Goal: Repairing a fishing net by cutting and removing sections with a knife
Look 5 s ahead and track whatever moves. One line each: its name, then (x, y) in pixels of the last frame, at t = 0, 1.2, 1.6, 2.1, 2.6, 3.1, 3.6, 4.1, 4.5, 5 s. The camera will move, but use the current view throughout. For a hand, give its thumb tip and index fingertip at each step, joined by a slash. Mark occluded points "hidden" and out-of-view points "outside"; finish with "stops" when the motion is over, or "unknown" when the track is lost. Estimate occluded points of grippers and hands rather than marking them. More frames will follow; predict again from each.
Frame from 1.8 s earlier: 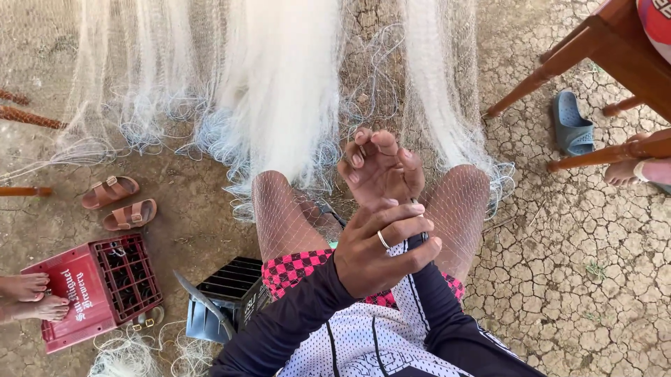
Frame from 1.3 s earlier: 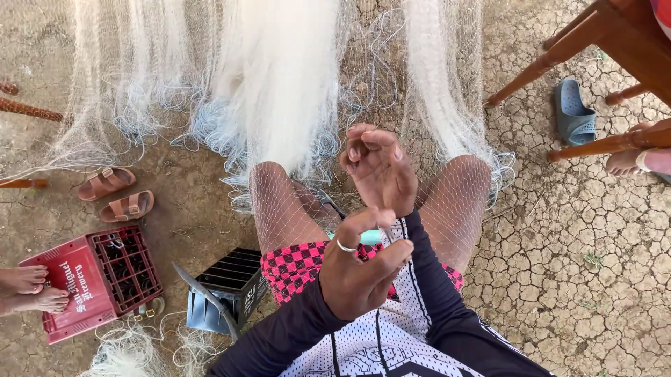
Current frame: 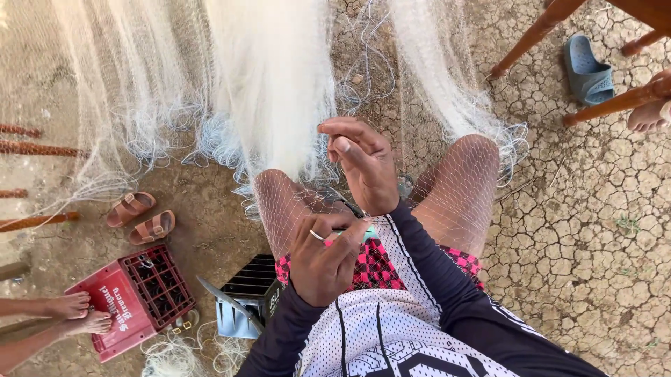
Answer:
small black netting needle: (341, 230) hidden hidden hidden (342, 224) (363, 231) (332, 227) (336, 122) (331, 127) (313, 115)
white fishing net: (299, 110) (319, 105) (308, 109) (285, 117) (273, 124) (261, 128) (271, 123) (274, 84) (280, 78) (281, 72)
left hand: (355, 237)/(369, 221) (351, 232)/(358, 213) (365, 233)/(371, 217) (373, 232)/(383, 220) (362, 224)/(375, 213) (374, 237)/(391, 230) (353, 222)/(362, 218) (329, 121)/(331, 122) (332, 126)/(336, 123) (345, 127)/(357, 120)
right hand: (342, 143)/(327, 127) (329, 144)/(317, 128) (354, 135)/(327, 121) (349, 140)/(337, 126) (367, 135)/(345, 116) (371, 137)/(339, 128) (352, 140)/(337, 131) (356, 135)/(339, 135) (355, 134)/(340, 133) (351, 138)/(337, 141)

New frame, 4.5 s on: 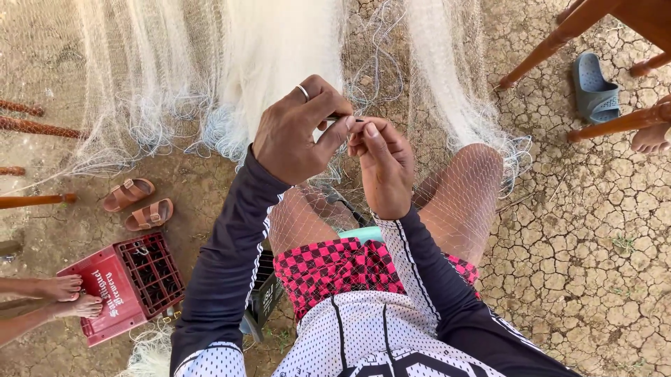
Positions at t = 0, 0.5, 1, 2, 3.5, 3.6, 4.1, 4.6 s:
small black netting needle: (346, 118) (330, 104) (326, 110) (274, 196) hidden hidden (343, 127) (342, 136)
white fishing net: (299, 65) (301, 59) (319, 60) (315, 94) (297, 104) (300, 103) (307, 72) (313, 68)
left hand: (347, 117)/(351, 114) (360, 119)/(373, 113) (323, 113)/(331, 103) (276, 208)/(280, 194) (363, 218)/(361, 217) (348, 188)/(345, 187) (345, 123)/(344, 123) (360, 131)/(370, 124)
right hand: (369, 127)/(353, 126) (364, 131)/(350, 133) (375, 127)/(355, 126) (370, 134)/(334, 149) (365, 128)/(348, 148) (366, 131)/(350, 147) (367, 126)/(357, 139) (372, 130)/(358, 141)

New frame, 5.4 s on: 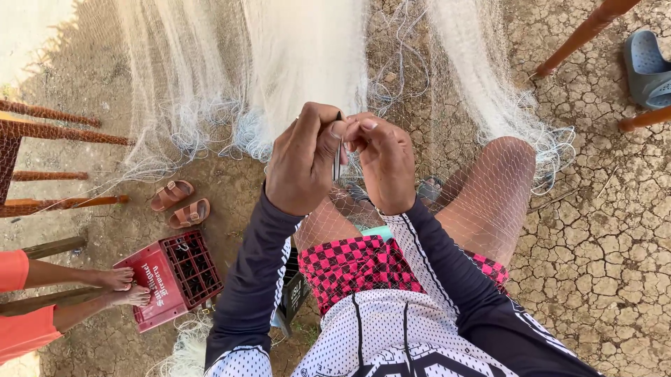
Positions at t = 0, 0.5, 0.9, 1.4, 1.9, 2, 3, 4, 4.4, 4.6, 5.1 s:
small black netting needle: (338, 152) (340, 138) hidden hidden hidden hidden hidden (457, 105) (534, 94) (512, 115) (328, 97)
white fishing net: (318, 79) (323, 88) (324, 94) (321, 86) (313, 102) (308, 104) (289, 115) (284, 80) (299, 78) (302, 80) (306, 51)
left hand: (339, 125)/(344, 134) (338, 143)/(346, 137) (359, 178)/(370, 166) (341, 160)/(359, 146) (380, 257)/(394, 249) (386, 255)/(401, 247) (402, 253)/(415, 257) (446, 109)/(459, 105) (521, 94)/(530, 104) (502, 111)/(513, 120) (356, 99)/(359, 94)
right hand: (366, 122)/(349, 140) (369, 121)/(347, 133) (367, 129)/(342, 141) (369, 130)/(354, 145) (376, 130)/(353, 144) (377, 131)/(355, 146) (386, 130)/(372, 148) (385, 131)/(376, 123) (380, 138)/(401, 155) (379, 132)/(389, 115) (378, 134)/(374, 157)

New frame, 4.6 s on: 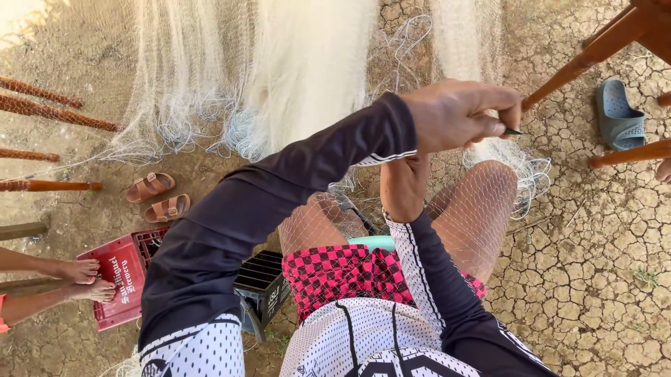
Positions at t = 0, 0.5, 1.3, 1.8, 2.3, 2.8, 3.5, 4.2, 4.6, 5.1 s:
small black netting needle: (507, 131) (342, 94) (486, 123) (382, 135) (373, 116) (379, 123) (373, 173) (366, 224) (353, 225) hidden
white fishing net: (315, 79) (325, 49) (321, 68) (339, 59) (341, 56) (342, 56) (339, 90) (316, 102) (312, 106) (317, 104)
left hand: (499, 127)/(508, 136) (368, 99)/(372, 94) (478, 119)/(482, 121) (400, 142)/(401, 145) (364, 106)/(367, 112) (379, 125)/(393, 108) (355, 203)/(359, 207) (360, 227)/(371, 218) (345, 226)/(358, 217) (369, 234)/(379, 223)
right hand: (382, 136)/(393, 122) (383, 136)/(377, 158) (383, 133)/(373, 150) (396, 130)/(400, 161) (393, 127)/(385, 156) (392, 130)/(384, 148) (385, 129)/(370, 150) (408, 137)/(375, 115) (410, 133)/(390, 123) (444, 153)/(395, 126)

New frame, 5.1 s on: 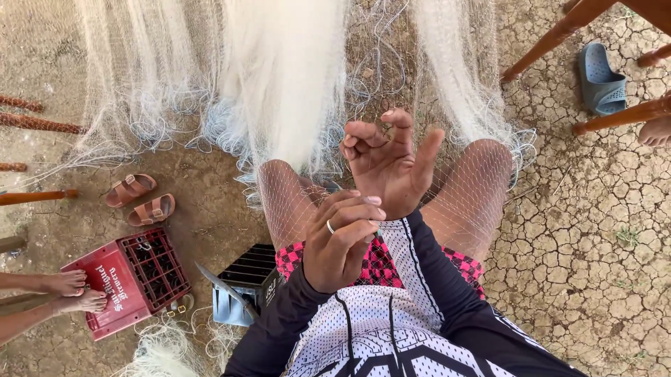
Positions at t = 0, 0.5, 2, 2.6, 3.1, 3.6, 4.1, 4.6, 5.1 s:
knife with dark blade: (224, 287) (224, 287) (224, 287) (222, 293) (194, 179) (385, 129) (390, 127) (330, 123) (346, 81)
small black netting needle: hidden hidden hidden (439, 89) (431, 111) (437, 118) (439, 118) (444, 122) (405, 122)
white fishing net: (302, 99) (307, 97) (308, 118) (293, 113) (287, 110) (284, 111) (285, 112) (290, 104) (303, 99)
left hand: (372, 238)/(382, 225) (367, 224)/(383, 215) (209, 282)/(193, 286) (228, 291)/(214, 294) (236, 222)/(213, 196) (366, 175)/(372, 136) (371, 170)/(379, 135) (347, 160)/(344, 125) (374, 101)/(368, 98)
right hand: (440, 140)/(387, 116) (429, 146)/(369, 109) (440, 190)/(426, 189) (430, 98)/(423, 97) (402, 103)/(403, 106) (404, 107)/(408, 101) (410, 109)/(412, 105) (412, 113)/(417, 109) (383, 114)/(388, 96)

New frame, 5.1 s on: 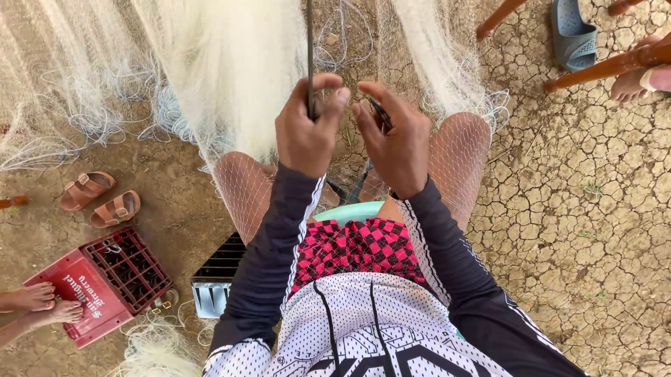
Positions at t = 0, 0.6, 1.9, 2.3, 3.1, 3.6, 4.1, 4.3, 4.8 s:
knife with dark blade: (310, 73) (314, 68) (301, 83) (297, 98) (308, 101) (322, 111) (304, 156) (303, 160) (310, 166)
small black netting needle: (381, 113) (384, 113) (378, 113) (383, 121) (375, 128) (374, 130) (387, 121) (391, 122) (404, 133)
white fishing net: (262, 94) (261, 92) (245, 102) (236, 107) (236, 115) (236, 112) (251, 103) (255, 102) (268, 101)
left hand: (345, 93)/(338, 88) (344, 81)/(339, 80) (325, 112)/(317, 85) (302, 132)/(283, 93) (310, 127)/(316, 111) (308, 140)/(321, 137) (299, 170)/(307, 178) (298, 174)/(307, 181) (303, 179)/(315, 184)
right hand: (356, 105)/(360, 84) (363, 105)/(370, 79) (354, 111)/(339, 94) (354, 129)/(338, 105) (348, 138)/(331, 112) (351, 139)/(332, 118) (370, 116)/(371, 75) (373, 116)/(377, 75) (385, 128)/(385, 102)

